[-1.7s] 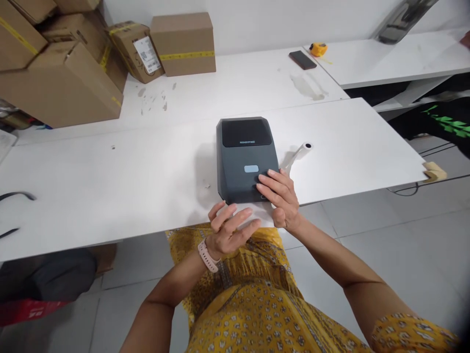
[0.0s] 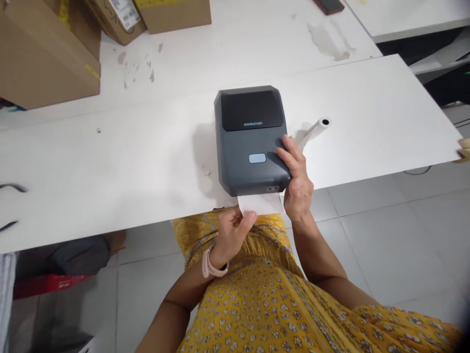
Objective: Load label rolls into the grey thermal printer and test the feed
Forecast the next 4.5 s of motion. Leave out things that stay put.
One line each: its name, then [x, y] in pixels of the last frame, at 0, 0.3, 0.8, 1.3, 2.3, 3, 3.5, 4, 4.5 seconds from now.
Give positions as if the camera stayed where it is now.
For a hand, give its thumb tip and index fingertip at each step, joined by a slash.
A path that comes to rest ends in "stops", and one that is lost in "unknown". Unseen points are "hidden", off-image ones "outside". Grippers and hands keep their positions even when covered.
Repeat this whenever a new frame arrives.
grey thermal printer: [252, 142] [252, 144] [251, 142] [253, 143] [246, 106] [248, 103] stops
large white label roll: [245, 136] [245, 136] [245, 136] [245, 136] [245, 136] [242, 136] [349, 78] [296, 93] [296, 95]
left hand: [252, 210]/[247, 229] [252, 199]/[250, 221] [207, 199]/[215, 188] [227, 192]/[214, 161] [230, 145]/[213, 108] [223, 149]/[206, 111] [223, 148]/[206, 112] stops
right hand: [293, 184]/[277, 149] [296, 179]/[273, 151] [274, 171]/[254, 163] [305, 185]/[294, 145] unknown

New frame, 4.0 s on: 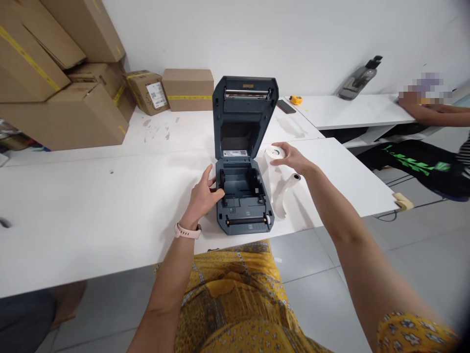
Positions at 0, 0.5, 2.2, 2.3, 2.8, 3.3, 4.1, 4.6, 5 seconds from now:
grey thermal printer: [242, 160] [243, 161] [244, 163] [244, 163] [244, 163] [243, 162] [245, 190] stops
small white label roll: [292, 181] [293, 181] hidden [248, 186] [241, 192] stops
left hand: [221, 191]/[212, 165] [222, 191]/[214, 165] [238, 199]/[235, 197] [240, 199]/[236, 202] [243, 212]/[243, 215] [245, 230]/[251, 234] [242, 241]/[243, 234] [242, 238]/[239, 226] [257, 235]/[258, 256]
right hand: [271, 162]/[272, 145] [295, 186]/[294, 171] unknown

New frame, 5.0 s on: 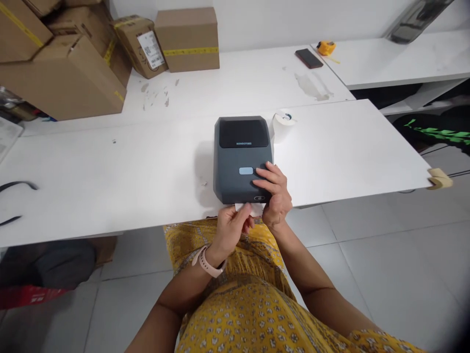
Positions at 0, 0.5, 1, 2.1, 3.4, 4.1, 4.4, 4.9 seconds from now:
grey thermal printer: [244, 161] [243, 159] [247, 153] [241, 125] [243, 127] [243, 128] [243, 131] [242, 123]
large white label roll: [283, 125] [283, 125] [283, 125] [283, 125] [283, 125] [284, 123] [271, 129] [238, 145]
small white label roll: [239, 161] [239, 161] [239, 161] [239, 161] [309, 142] [283, 151] stops
left hand: [252, 204]/[252, 223] [250, 204]/[248, 225] [204, 210]/[214, 200] [221, 171]/[209, 151] [223, 157]/[216, 125] stops
right hand: [272, 194]/[247, 179] [259, 181]/[243, 171] [282, 197]/[287, 163] [270, 43]/outside [313, 154]/[300, 137] [281, 131]/[286, 111] unknown

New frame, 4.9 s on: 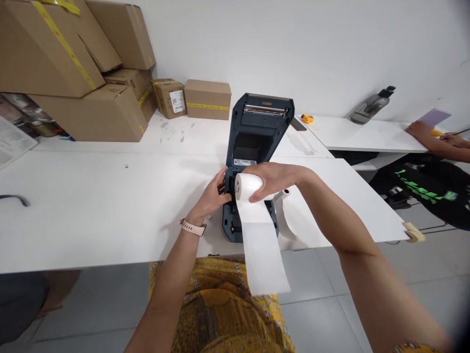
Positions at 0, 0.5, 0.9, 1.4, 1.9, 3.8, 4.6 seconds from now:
grey thermal printer: [252, 169] [252, 168] [253, 167] [252, 167] [251, 170] hidden [254, 201]
left hand: [234, 196]/[227, 165] [231, 196]/[226, 165] [230, 197]/[226, 165] [232, 196]/[227, 166] [233, 195]/[227, 167] [249, 220]/[252, 217] [255, 246]/[258, 272]
right hand: [249, 202]/[244, 185] [248, 204]/[240, 187] [248, 209]/[241, 191] [239, 202]/[238, 188] [293, 84]/[276, 87] unknown

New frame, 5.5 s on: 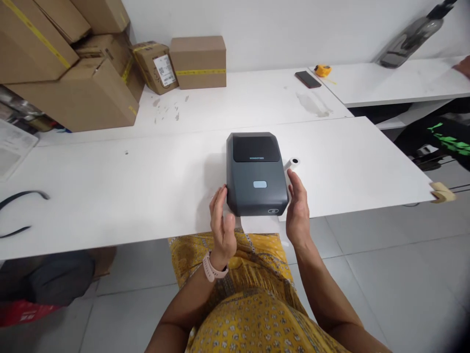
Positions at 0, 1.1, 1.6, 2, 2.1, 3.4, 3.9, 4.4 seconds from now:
grey thermal printer: [256, 175] [258, 174] [255, 146] [254, 142] stops
large white label roll: [249, 166] [249, 166] [249, 166] [249, 166] [249, 166] [311, 141] [286, 138] [284, 141]
left hand: [228, 214]/[223, 190] [229, 211]/[221, 186] [228, 203]/[228, 184] [229, 202]/[228, 185] [228, 203]/[228, 186] [239, 173]/[223, 140] stops
right hand: [296, 203]/[291, 173] [293, 209]/[291, 178] [310, 111]/[303, 69] [287, 77]/[298, 51] [281, 104]/[313, 53] [323, 154]/[299, 117] [284, 144]/[281, 127] [292, 172]/[288, 160]

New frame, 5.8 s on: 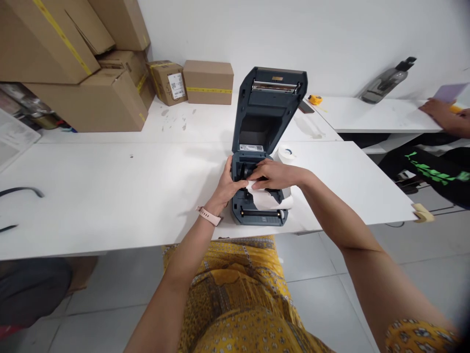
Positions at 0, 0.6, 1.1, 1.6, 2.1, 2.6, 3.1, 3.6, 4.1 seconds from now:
grey thermal printer: [259, 155] [261, 155] [269, 176] [264, 184] [264, 181] [264, 184] [264, 182] [264, 183] [271, 174]
left hand: [250, 182]/[233, 154] [249, 178]/[234, 154] [274, 229]/[275, 226] [273, 239]/[269, 222] [270, 237]/[267, 215] [264, 228]/[254, 247] [244, 230]/[250, 251] [248, 219]/[233, 194] [232, 194]/[227, 178]

